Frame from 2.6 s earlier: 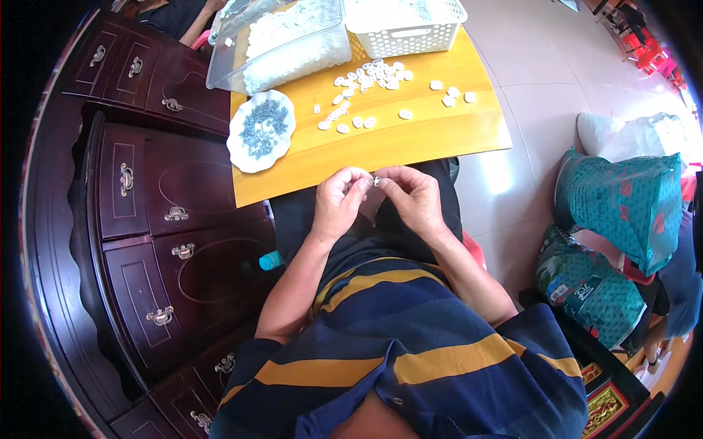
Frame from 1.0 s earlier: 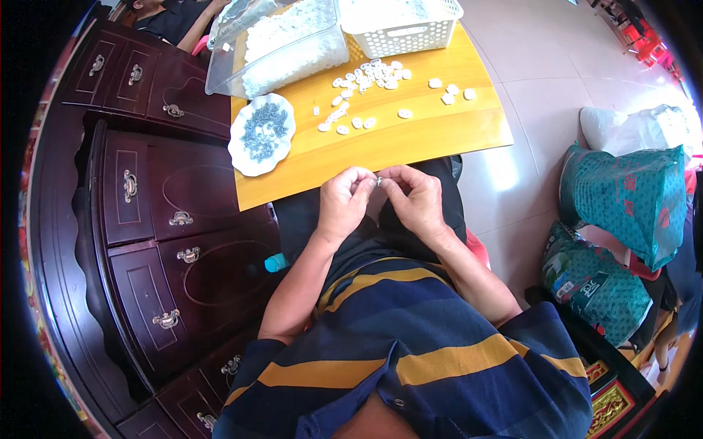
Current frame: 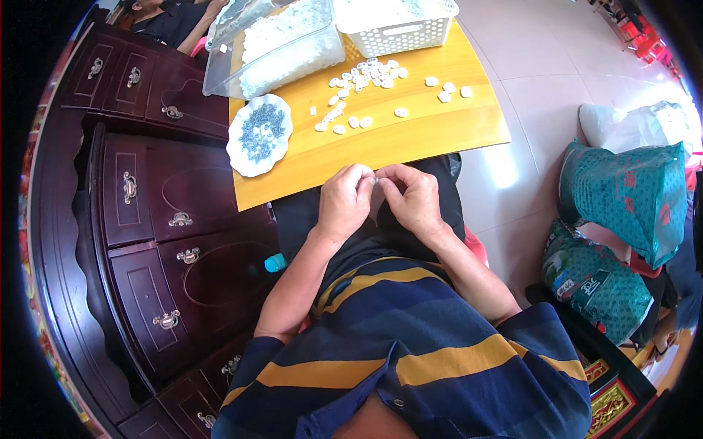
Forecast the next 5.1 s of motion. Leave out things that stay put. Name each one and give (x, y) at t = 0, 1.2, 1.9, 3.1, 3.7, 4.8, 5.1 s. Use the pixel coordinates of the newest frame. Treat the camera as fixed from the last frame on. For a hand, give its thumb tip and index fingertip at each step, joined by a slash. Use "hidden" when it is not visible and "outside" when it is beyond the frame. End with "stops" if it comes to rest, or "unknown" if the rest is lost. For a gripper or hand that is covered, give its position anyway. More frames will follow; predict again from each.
white oval two-hole cord lock shell: (339, 130) (338, 130) (339, 153) (344, 157) (365, 171) (372, 178) (382, 177)
left hand: (369, 178)/(368, 177) (338, 137)/(336, 124) (334, 144)/(339, 146) (347, 165)/(344, 150) (366, 179)/(367, 163) (374, 182)/(377, 170) (389, 190)/(382, 157)

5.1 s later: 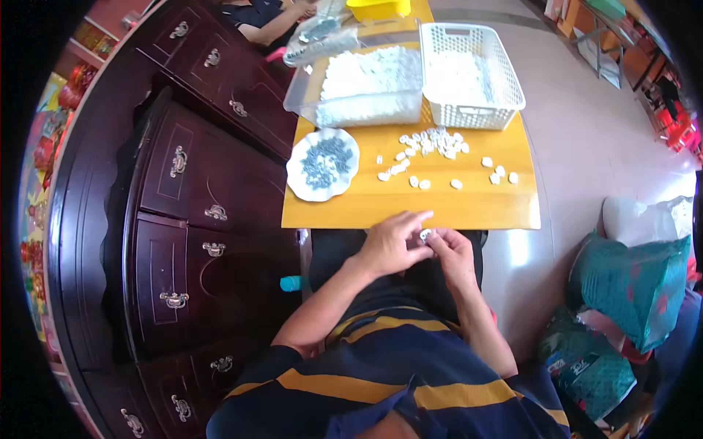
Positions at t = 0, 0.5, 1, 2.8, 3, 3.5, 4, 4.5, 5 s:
white oval two-hole cord lock shell: (424, 235) (429, 236) (427, 231) (484, 172) stops
left hand: (428, 248)/(430, 218) (428, 239)/(431, 223) (427, 238)/(432, 226) (442, 201)/(447, 191) (398, 192)/(401, 177) (400, 187)/(402, 171) (403, 212)/(405, 194) (402, 228)/(403, 221) (401, 230)/(403, 226)
right hand: (431, 232)/(424, 234) (436, 229)/(429, 233) (436, 230)/(429, 231) (454, 225)/(444, 230) (451, 227)/(443, 231) (453, 226)/(444, 232) (451, 227)/(441, 236) (423, 192)/(424, 187) (406, 173)/(408, 166)

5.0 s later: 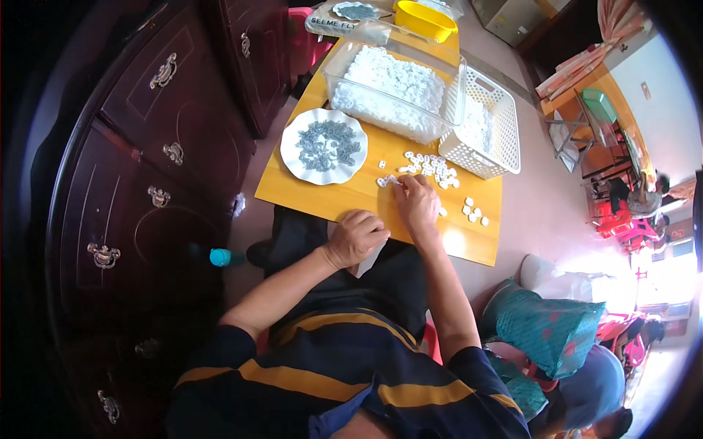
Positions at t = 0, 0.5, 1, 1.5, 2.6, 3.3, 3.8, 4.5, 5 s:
small white plastic insert with spring: (399, 179) hidden hidden hidden hidden hidden (400, 239) stops
left hand: (383, 237)/(387, 234) (386, 236)/(387, 234) (386, 235)/(384, 231) (390, 237)/(387, 237) (403, 245)/(402, 243) (391, 245)/(390, 244) (394, 234)/(391, 235) stops
right hand: (399, 185)/(402, 180) (394, 182)/(399, 182) (402, 194)/(404, 197) (396, 235)/(398, 235) (403, 249)/(397, 250) (397, 248)/(390, 251) (400, 240)/(396, 241) stops

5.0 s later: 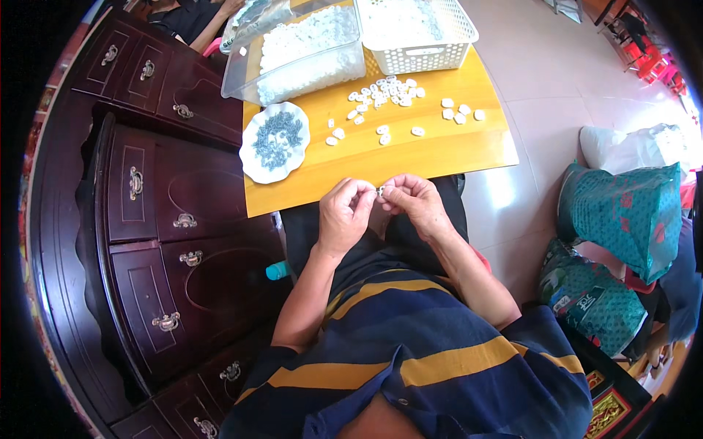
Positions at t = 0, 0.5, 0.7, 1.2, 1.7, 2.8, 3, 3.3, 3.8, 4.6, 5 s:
small white plastic insert with spring: (381, 191) (382, 190) (382, 190) (383, 189) (404, 167) (403, 168) (401, 170) (397, 174) (396, 176) (392, 185) hidden
white oval two-hole cord lock shell: (384, 139) (384, 139) (384, 139) (384, 139) (383, 140) (380, 165) (384, 168) (386, 173) (389, 176) (388, 183) (392, 178)
left hand: (371, 192)/(369, 192) (371, 190)/(368, 191) (373, 190)/(370, 191) (375, 192)/(373, 192) (380, 146)/(376, 142) (384, 173)/(383, 158) (387, 177)/(386, 161) (391, 183)/(389, 166) (391, 184)/(392, 170) (394, 190)/(395, 179) (399, 189)/(397, 164)
right hand: (386, 188)/(384, 188) (387, 189)/(386, 189) (387, 189)/(386, 190) (386, 187)/(385, 187) (409, 167)/(405, 167) (412, 166)/(408, 167) (409, 168)/(405, 169) (403, 172)/(399, 173) (400, 174)/(397, 176) (396, 184)/(394, 185) (398, 178)/(393, 181)

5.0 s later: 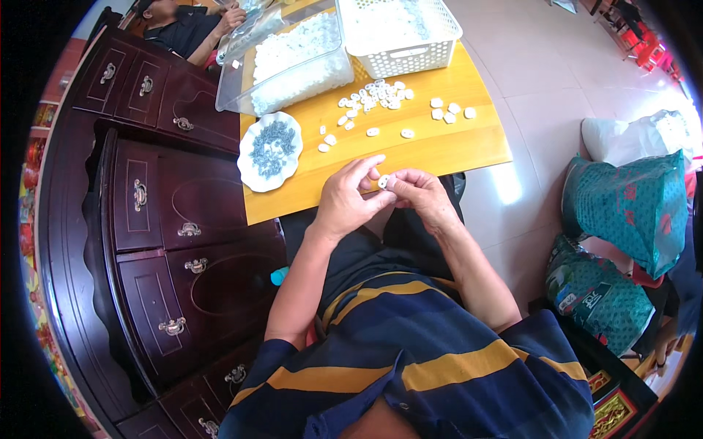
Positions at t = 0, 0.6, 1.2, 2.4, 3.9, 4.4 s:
white oval two-hole cord lock shell: (383, 181) (385, 182) (385, 186) (434, 117) stops
left hand: (390, 191)/(387, 167) (388, 188)/(386, 172) (387, 188)/(387, 176) (389, 153)/(393, 138) (384, 184)/(383, 180) (364, 142)/(365, 127)
right hand: (389, 181)/(385, 184) (395, 175)/(389, 180) (394, 176)/(390, 186) (432, 152)/(424, 169) (396, 175)/(389, 182) (397, 173)/(391, 174)

